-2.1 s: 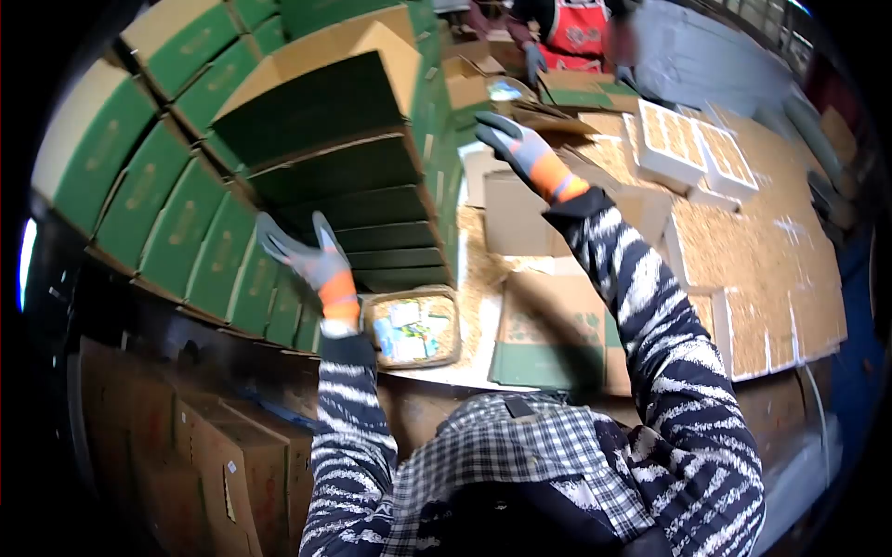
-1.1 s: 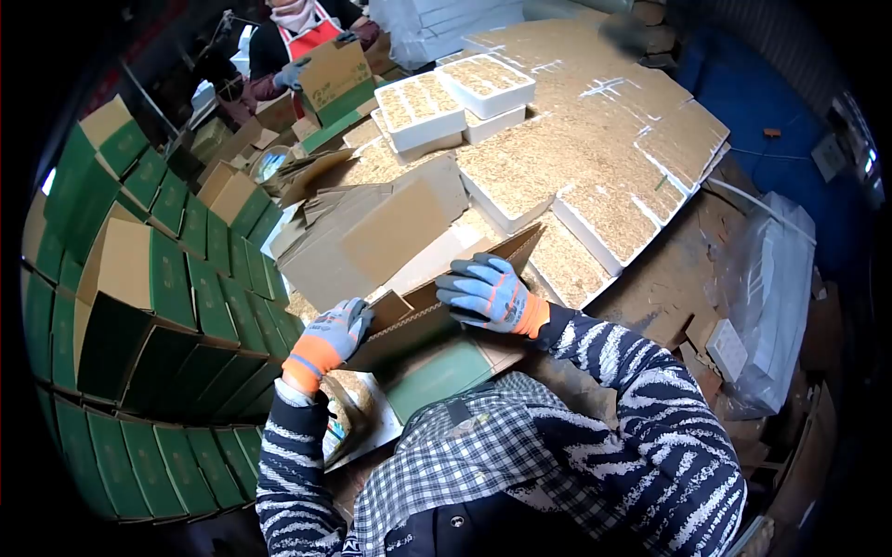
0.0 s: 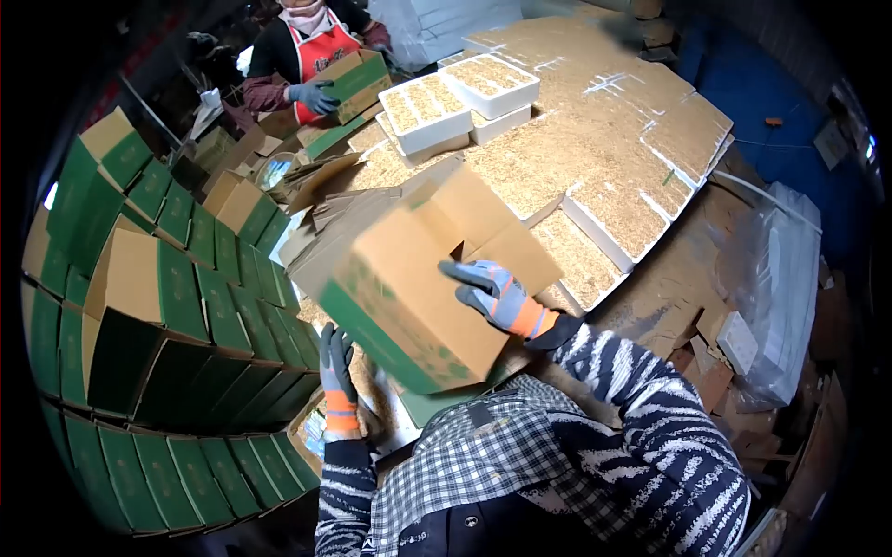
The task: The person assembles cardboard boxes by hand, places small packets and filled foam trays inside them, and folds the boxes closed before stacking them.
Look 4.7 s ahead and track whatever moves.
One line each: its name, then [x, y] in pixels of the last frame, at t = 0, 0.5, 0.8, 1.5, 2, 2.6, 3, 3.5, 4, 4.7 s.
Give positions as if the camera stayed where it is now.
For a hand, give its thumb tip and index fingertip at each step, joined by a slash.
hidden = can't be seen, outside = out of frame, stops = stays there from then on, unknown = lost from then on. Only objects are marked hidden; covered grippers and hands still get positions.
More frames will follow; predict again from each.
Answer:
green and brown cardboard box: [425, 278] [456, 309] [465, 298] [472, 340] [447, 312] [456, 311] [456, 311] [456, 311] [458, 319] [139, 176]
filled white foam tray: [616, 217] [616, 217] [614, 215] [464, 264] [445, 310] [431, 326] [431, 326] hidden hidden hidden
brown cardboard insert sheet: [402, 233] [402, 233] [402, 233] [402, 233] [402, 233] [413, 234] [373, 248] [457, 318] [465, 319] [106, 150]
small printed packet: hidden hidden hidden hidden hidden hidden [330, 442] [446, 344] hidden hidden
left hand: [333, 340]/[335, 327] [455, 371]/[450, 360] [409, 301]/[399, 278] [389, 302]/[376, 289] [389, 330]/[368, 301] [339, 394]/[322, 393] [345, 436]/[339, 441] [439, 362]/[440, 346] [427, 334]/[403, 332] [113, 397]/[93, 408]
right hand: [459, 299]/[444, 262] [611, 235]/[640, 213] [631, 234]/[671, 231] [522, 251]/[527, 182] [494, 293]/[492, 281] [424, 194]/[415, 179] [431, 232]/[419, 231] [497, 327]/[485, 329] [494, 306]/[497, 273] [206, 158]/[188, 109]

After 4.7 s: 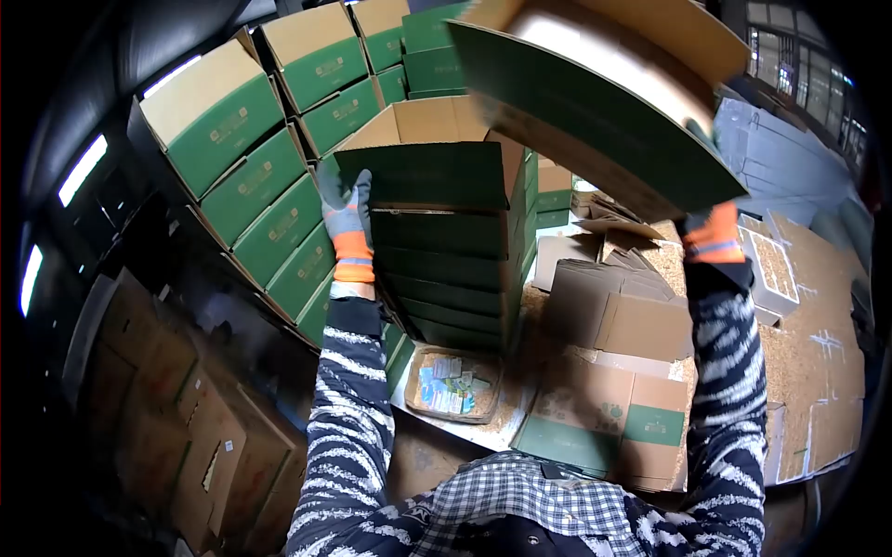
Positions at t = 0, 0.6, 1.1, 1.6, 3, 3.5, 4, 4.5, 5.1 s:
green and brown cardboard box: [599, 109] [417, 117] stops
green and brown cardboard box: [602, 418] [602, 418] [628, 416] [675, 389] [663, 368] [641, 410] [628, 410] [606, 435] [625, 398]
filled white foam tray: [735, 439] [735, 439] [735, 439] [735, 439] [735, 439] [718, 447] [746, 444] [628, 392] [618, 402]
left hand: [361, 178]/[327, 159] [425, 248]/[387, 224] [588, 395]/[588, 368] [634, 394]/[630, 371] [613, 365]/[616, 350] [601, 447]/[609, 443] [591, 377]/[592, 354] [577, 378]/[575, 347] [572, 378]/[577, 348]
right hand: [680, 177]/[690, 133] [603, 269]/[615, 246] [635, 415]/[659, 377] [683, 400]/[693, 377] [675, 415]/[690, 394] [701, 476]/[711, 496] [748, 486]/[772, 469] [656, 407]/[687, 356] [666, 341]/[667, 327]

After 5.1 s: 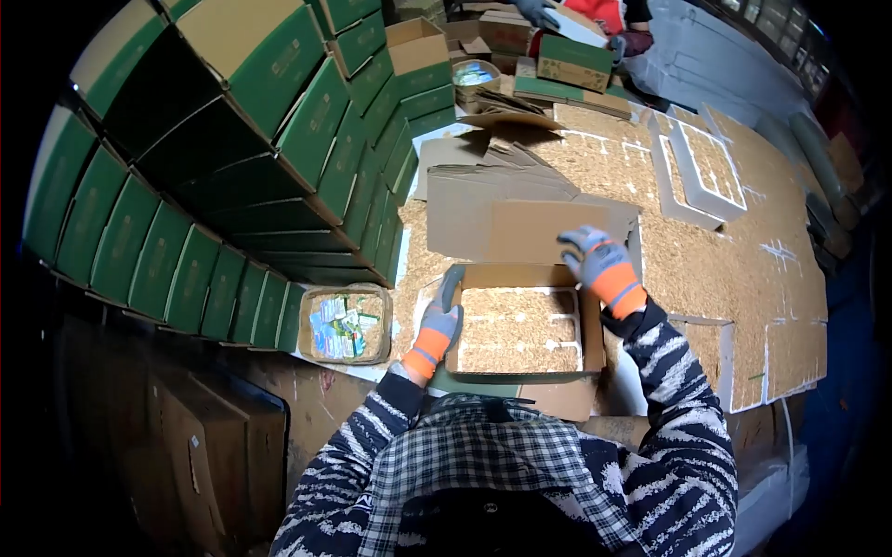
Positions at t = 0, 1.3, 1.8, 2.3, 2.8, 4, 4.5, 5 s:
green and brown cardboard box: [523, 327] [522, 344] [522, 344] [522, 344] [512, 339] [212, 13] stops
green and brown cardboard box: [523, 393] [523, 393] [523, 393] [523, 393] [523, 393] [523, 393] [521, 354] [547, 329]
brown cardboard insert sheet: [546, 231] [518, 341] [510, 357] [510, 357] [513, 326] hidden hidden hidden
small printed packet: hidden [338, 325] [483, 319] [531, 355] [514, 350] hidden hidden hidden
left hand: [455, 308]/[457, 271] [329, 314]/[336, 310] [463, 315]/[466, 306] [347, 324]/[337, 302] [478, 334]/[460, 314] [161, 161]/[109, 168] [488, 335]/[483, 297] [490, 317]/[490, 292]
right hand: [566, 257]/[566, 239] [558, 376]/[555, 376] [480, 343]/[489, 327] [596, 319]/[617, 278] [554, 350]/[576, 318] [317, 56]/[322, 22] [502, 405]/[502, 366] [571, 343]/[588, 311]

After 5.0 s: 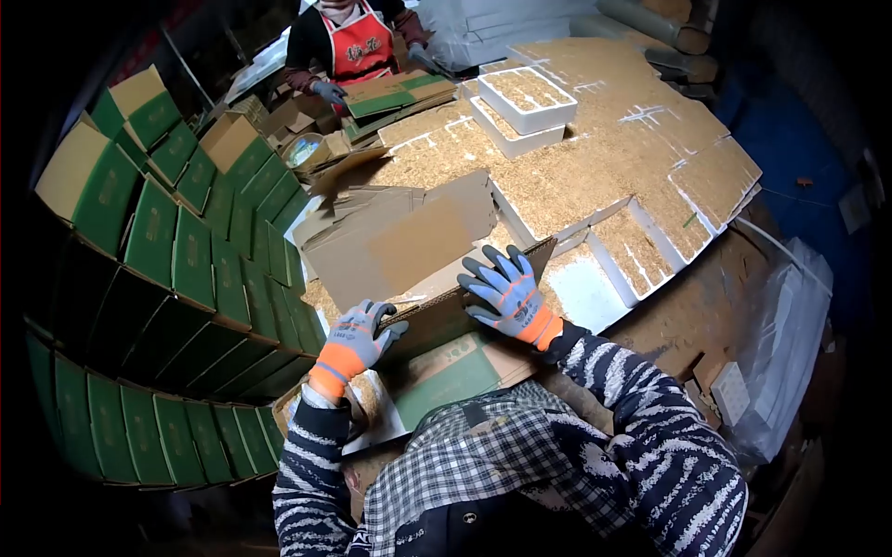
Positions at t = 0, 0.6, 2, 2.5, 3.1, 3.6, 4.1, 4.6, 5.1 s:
green and brown cardboard box: [453, 309] [454, 316] [455, 331] [449, 333] [477, 375] [452, 345] [451, 337] [444, 348] [444, 348]
filled white foam tray: [557, 192] [557, 192] [550, 191] [539, 209] [442, 307] [450, 335] [458, 346] [458, 346] hidden
brown cardboard insert sheet: [421, 244] [421, 244] [421, 244] [421, 244] [421, 244] [421, 244] [420, 248] [390, 245] [458, 350]
small printed packet: hidden hidden hidden hidden hidden hidden hidden [305, 431] [319, 369]
left hand: [397, 329]/[386, 311] [419, 299]/[418, 278] [454, 373]/[459, 367] [404, 335]/[382, 318] [382, 335]/[383, 319] [395, 355]/[372, 323] [404, 347]/[380, 327] [314, 429]/[300, 434] [319, 385]/[312, 376]
right hand: [475, 306]/[467, 272] [467, 367]/[452, 351] [538, 216]/[586, 220] [597, 230]/[606, 188] [512, 294]/[494, 221] [501, 319]/[500, 289] [425, 237]/[408, 218] [433, 232]/[412, 226] [499, 374]/[484, 373]

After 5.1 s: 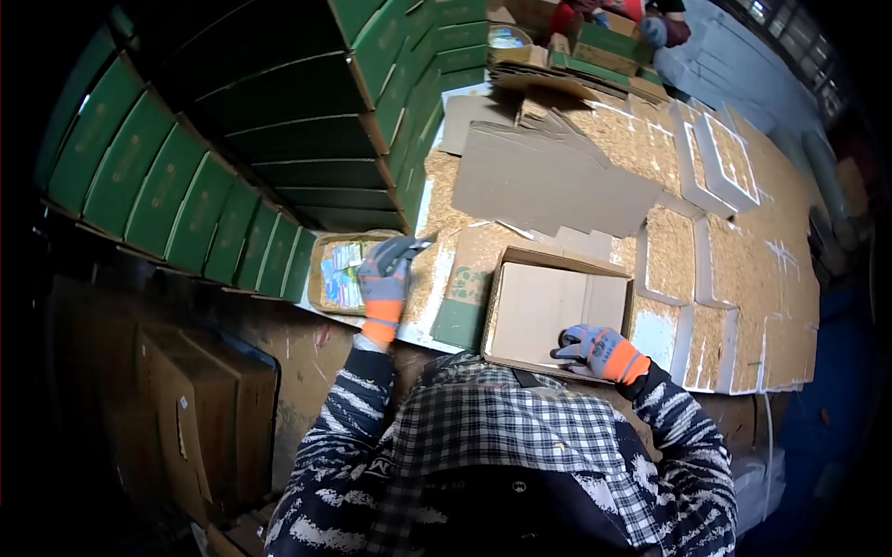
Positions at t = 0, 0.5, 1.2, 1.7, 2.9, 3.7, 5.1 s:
green and brown cardboard box: [293, 86] [293, 86] [293, 86] [293, 86] [293, 86] [293, 86] [278, 63]
green and brown cardboard box: [265, 28] [265, 28] [265, 28] [265, 28] [265, 28] [265, 28] outside
green and brown cardboard box: [557, 315] [567, 315] [587, 327] [595, 300] hidden [712, 40] hidden
brown cardboard insert sheet: [546, 316] [555, 325] [555, 325] hidden hidden [714, 4] hidden
small printed packet: [421, 242] [565, 303] hidden hidden hidden hidden hidden
stack of green boxes: [348, 174] [348, 174] [348, 174] [348, 174] [348, 174] [348, 174] [323, 159]
left hand: [409, 257]/[408, 243] [555, 286]/[559, 280] [578, 238]/[579, 220] [670, 360]/[675, 348] [676, 348]/[672, 340] unknown
right hand: [570, 365]/[558, 354] [624, 329]/[628, 311] [581, 342]/[581, 318] [574, 322]/[582, 307] [600, 320]/[624, 297] [749, 158]/[760, 132] unknown

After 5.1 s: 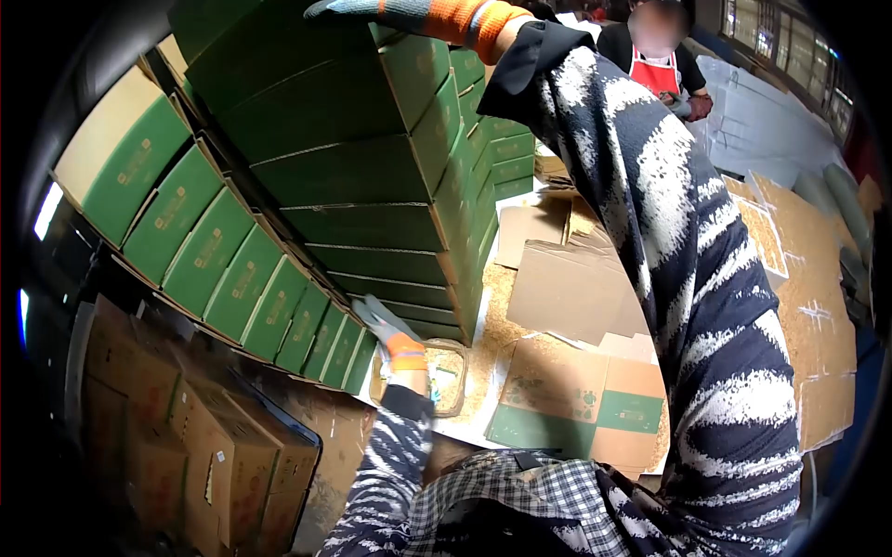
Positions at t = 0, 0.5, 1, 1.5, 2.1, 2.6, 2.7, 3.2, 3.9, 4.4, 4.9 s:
green and brown cardboard box: [348, 170] [366, 149] [387, 125] stops
green and brown cardboard box: [328, 104] [353, 83] [391, 55] stops
green and brown cardboard box: [300, 35] hidden hidden hidden hidden hidden hidden outside stops
green and brown cardboard box: [578, 404] [578, 404] [578, 404] [578, 404] [578, 404] [578, 404] [597, 428] [623, 421] [628, 420] [632, 423] [613, 374]
wicker basket of packets: [425, 377] [425, 377] [425, 377] [436, 376] [466, 387] [483, 377] [483, 377] [545, 413] stops

